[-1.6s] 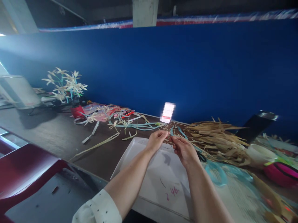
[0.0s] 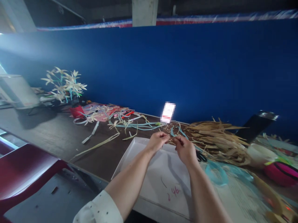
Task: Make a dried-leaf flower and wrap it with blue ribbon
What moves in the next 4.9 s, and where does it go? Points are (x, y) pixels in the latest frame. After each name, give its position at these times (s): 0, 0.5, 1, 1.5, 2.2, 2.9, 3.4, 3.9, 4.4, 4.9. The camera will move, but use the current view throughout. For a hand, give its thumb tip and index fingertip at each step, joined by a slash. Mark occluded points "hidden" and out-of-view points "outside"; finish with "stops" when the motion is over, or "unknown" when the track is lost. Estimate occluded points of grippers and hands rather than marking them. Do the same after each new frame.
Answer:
small tan dried-leaf piece: (173, 139) (172, 141) (170, 137) (170, 138) (174, 139) (179, 141) (179, 139) (177, 138) stops
left hand: (170, 137)/(169, 140) (172, 140)/(171, 138) (169, 135)/(168, 137) (169, 133)/(167, 136) (172, 135)/(170, 138) (177, 140)/(176, 143) (174, 136)/(177, 143) (171, 134)/(174, 146) (171, 135)/(174, 150) (170, 134)/(171, 150)
right hand: (174, 139)/(173, 140) (173, 143)/(173, 145) (172, 139)/(171, 142) (176, 135)/(174, 135) (178, 134)/(178, 133) (187, 133)/(187, 134) (189, 133)/(188, 133) (185, 134)/(185, 134) stops

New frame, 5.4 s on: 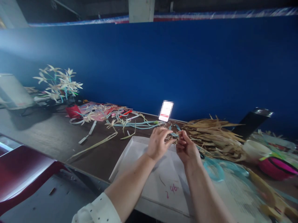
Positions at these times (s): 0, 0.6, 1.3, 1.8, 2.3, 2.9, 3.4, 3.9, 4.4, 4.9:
left hand: (175, 138)/(172, 131) (171, 137)/(171, 137) (174, 137)/(173, 140) (175, 139)/(174, 143) (172, 137)/(172, 140) (173, 138)/(172, 141) (173, 139)/(173, 143) (172, 138)/(172, 141) (174, 139)/(173, 143) (174, 140)/(173, 144)
right hand: (183, 132)/(183, 131) (179, 132)/(178, 131) (178, 133)/(177, 133) (177, 133)/(177, 133) (179, 133)/(177, 130) (177, 133)/(177, 132) (176, 133)/(175, 131) (178, 133)/(174, 131) (177, 132)/(176, 132) (178, 132)/(177, 133)

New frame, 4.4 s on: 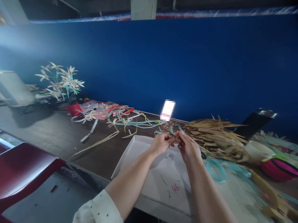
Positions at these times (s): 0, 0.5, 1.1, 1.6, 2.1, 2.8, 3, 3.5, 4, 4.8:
left hand: (176, 138)/(176, 142) (176, 139)/(175, 144) (177, 141)/(176, 144) (175, 141)/(173, 142) (172, 141)/(174, 145) (170, 136)/(171, 137) (176, 138)/(176, 142) (176, 139)/(175, 143) (173, 137)/(174, 140) (175, 140)/(175, 144)

